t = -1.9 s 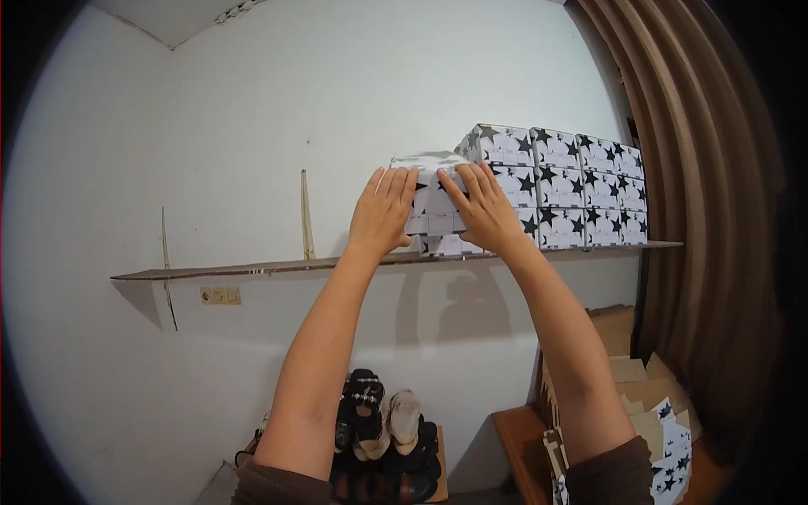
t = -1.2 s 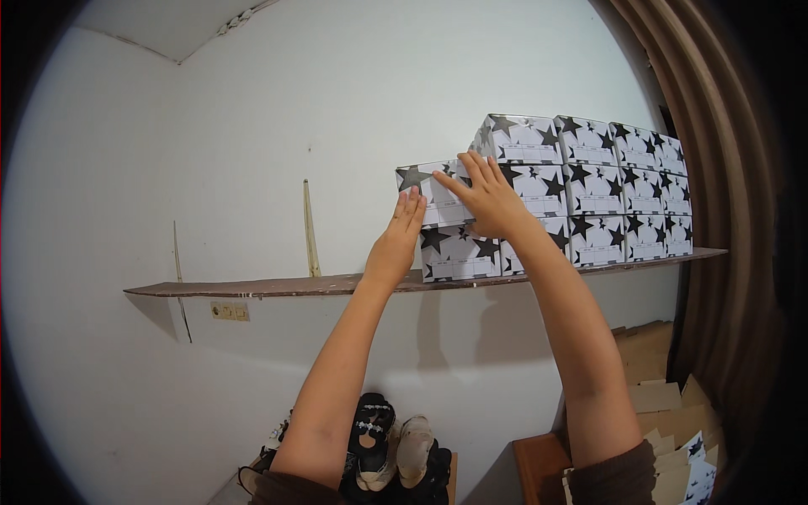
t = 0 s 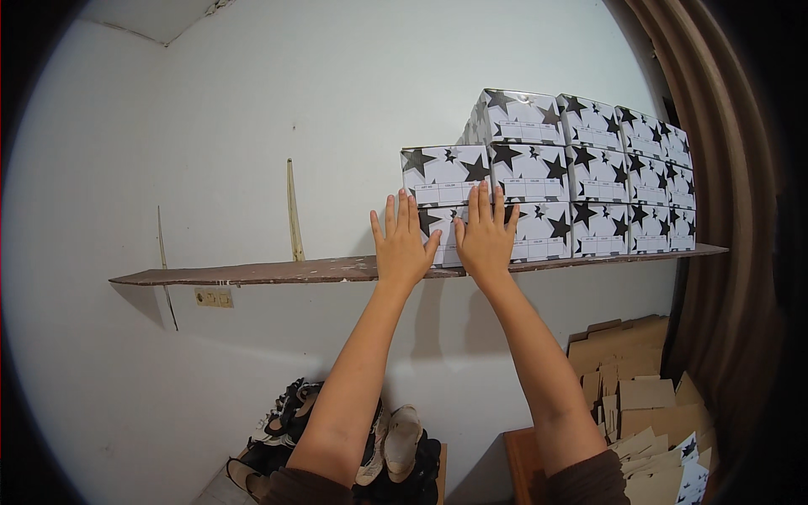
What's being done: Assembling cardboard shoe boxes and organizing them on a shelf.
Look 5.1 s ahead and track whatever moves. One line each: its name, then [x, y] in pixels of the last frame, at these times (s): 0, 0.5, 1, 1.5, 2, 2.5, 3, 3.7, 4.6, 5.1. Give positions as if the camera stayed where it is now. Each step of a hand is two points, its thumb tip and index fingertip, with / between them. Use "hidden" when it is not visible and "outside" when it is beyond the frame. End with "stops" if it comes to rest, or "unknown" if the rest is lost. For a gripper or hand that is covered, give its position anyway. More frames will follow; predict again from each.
star-patterned folding cardboard shoe box: [669, 482] [669, 482] [669, 482] [669, 482] outside outside hidden hidden hidden hidden
left hand: [437, 230]/[407, 197] [449, 274]/[434, 248] [554, 492]/[538, 491] unknown
right hand: [459, 219]/[478, 188] [492, 264]/[489, 253] [578, 482]/[578, 477] unknown

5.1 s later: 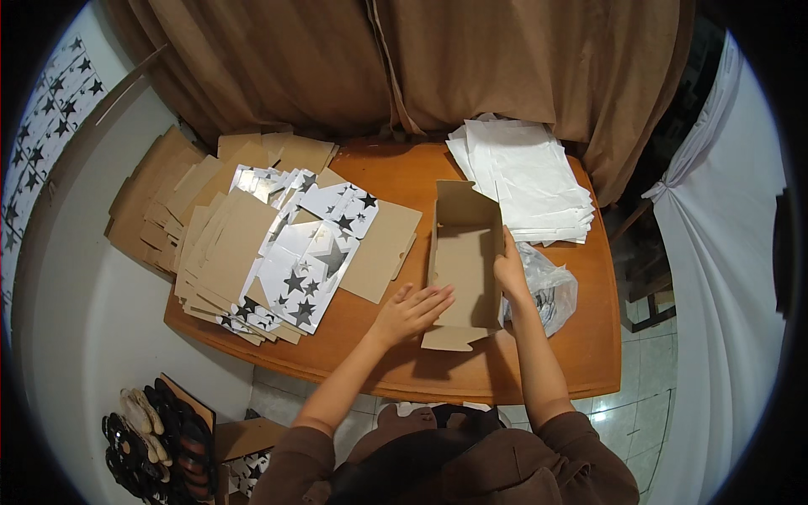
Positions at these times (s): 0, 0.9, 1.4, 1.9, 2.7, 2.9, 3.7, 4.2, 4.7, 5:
star-patterned folding cardboard shoe box: [465, 268] [460, 265] [458, 258] [452, 263] [439, 270] stops
left hand: [436, 315]/[442, 293] [458, 321]/[447, 267] [450, 257]/[441, 215] [424, 286]/[411, 245] [445, 351]/[455, 326] [444, 321]/[437, 311] [446, 298]/[436, 300] [447, 295]/[440, 297] [437, 244]/[432, 224] [436, 208]/[446, 187]
right hand: [497, 254]/[500, 225] [485, 256]/[494, 229] [466, 270]/[472, 236] [458, 271]/[466, 240] [450, 276]/[459, 252] [463, 269]/[465, 249] [453, 285]/[468, 247] [460, 271]/[463, 251] [455, 262]/[461, 241] [441, 256]/[459, 225]

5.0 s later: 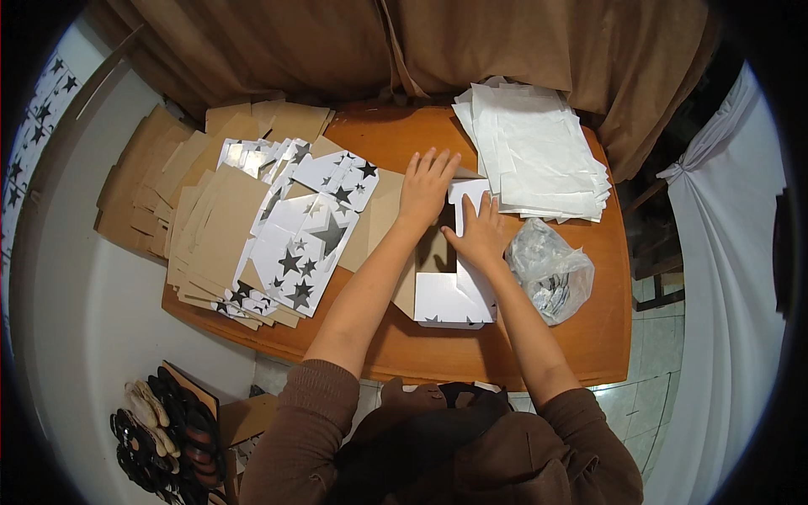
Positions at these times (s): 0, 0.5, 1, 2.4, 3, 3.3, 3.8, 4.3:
star-patterned folding cardboard shoe box: [448, 250] [450, 248] [453, 249] [445, 249] [459, 271] [457, 287] stops
left hand: [443, 180]/[455, 157] [442, 216]/[448, 212] [446, 225]/[449, 220] [409, 225]/[403, 200] [448, 260]/[432, 223] [443, 269]/[428, 238] [431, 300]/[444, 274] [425, 317]/[446, 283]
right hand: [448, 231]/[468, 198] [455, 235]/[469, 199] [457, 236]/[472, 199] [446, 258]/[466, 220] [464, 276]/[474, 238] [468, 287]/[469, 257] [431, 326]/[460, 301] [431, 325]/[454, 301]

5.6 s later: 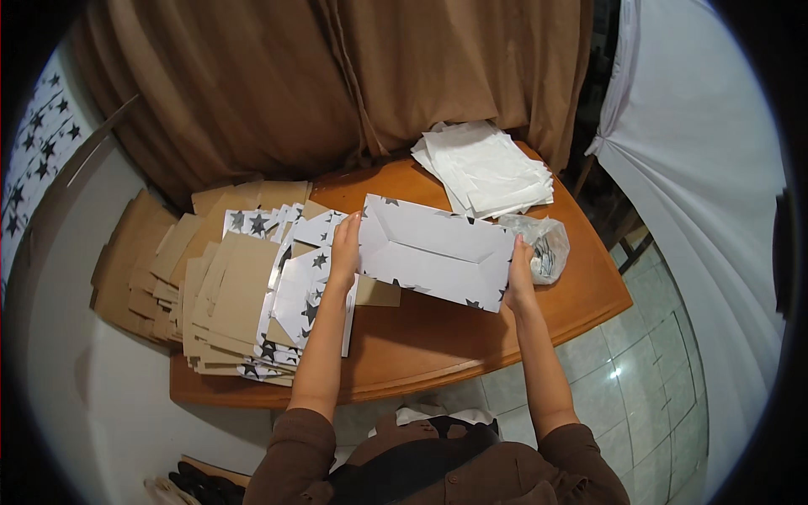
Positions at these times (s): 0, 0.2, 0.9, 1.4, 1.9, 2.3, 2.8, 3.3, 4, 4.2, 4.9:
star-patterned folding cardboard shoe box: [434, 252] [420, 249] [444, 272] [449, 282] [449, 301] [444, 317] [458, 320] [444, 308] [436, 287] [440, 277] [441, 288]
left hand: [356, 211]/[361, 213] [342, 213]/[349, 225] [398, 319]/[377, 306] [436, 313]/[382, 316] [505, 329]/[449, 301] [479, 348]/[436, 329] [424, 358]/[418, 339] [385, 312]/[373, 301] [378, 256]/[359, 251] [382, 256]/[363, 250] [425, 349]/[407, 309]
right hand: [517, 232]/[507, 237] [495, 200]/[490, 211] [509, 282]/[512, 256] [506, 270]/[508, 254] [500, 285]/[501, 281] [483, 315]/[469, 314] [470, 287]/[466, 257] [461, 325]/[461, 311] [477, 282]/[468, 279] [476, 276]/[468, 272] [482, 321]/[455, 300]

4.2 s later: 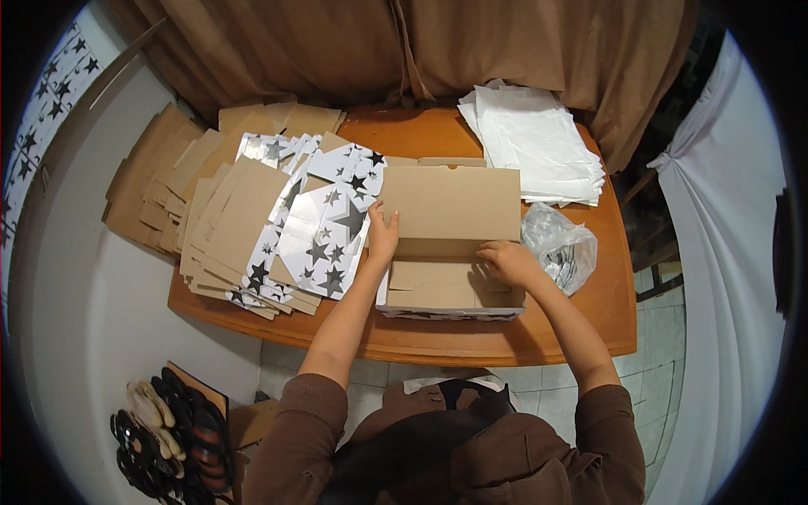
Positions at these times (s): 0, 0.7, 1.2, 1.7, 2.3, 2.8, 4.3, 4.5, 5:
left hand: [396, 212]/[379, 200] [415, 319]/[411, 272] [393, 313]/[400, 282] [386, 263]/[383, 254] [389, 289]/[385, 297] [384, 311]/[390, 296] [382, 315]/[381, 311] [385, 317]/[380, 314] [365, 298]/[363, 285]
right hand: [488, 265]/[481, 258] [481, 310]/[461, 279] [487, 319]/[471, 280] [428, 269]/[420, 254] [418, 328]/[408, 316] [511, 331]/[504, 323] [523, 315]/[523, 307] [524, 315]/[523, 307] [482, 286]/[478, 277]

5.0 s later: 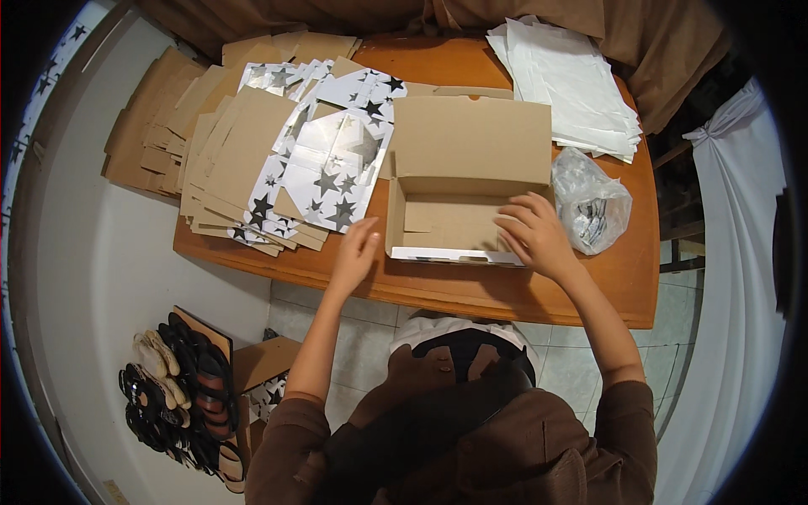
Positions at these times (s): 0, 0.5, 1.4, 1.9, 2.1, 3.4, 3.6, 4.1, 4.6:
left hand: [376, 235]/[374, 220] [414, 244]/[396, 251] [413, 228]/[388, 221] [551, 279]/[544, 255] [546, 268]/[537, 255] [574, 170]/[570, 150] [578, 156]/[568, 138] [562, 142]/[558, 116] [558, 115]/[554, 110]
right hand: [506, 232]/[503, 221] [408, 200]/[405, 202] [470, 169]/[447, 159] [563, 228]/[544, 211] [551, 223]/[533, 210] [578, 169]/[571, 159] [590, 159]/[585, 155] [585, 146]/[580, 141] [593, 140]/[584, 122]

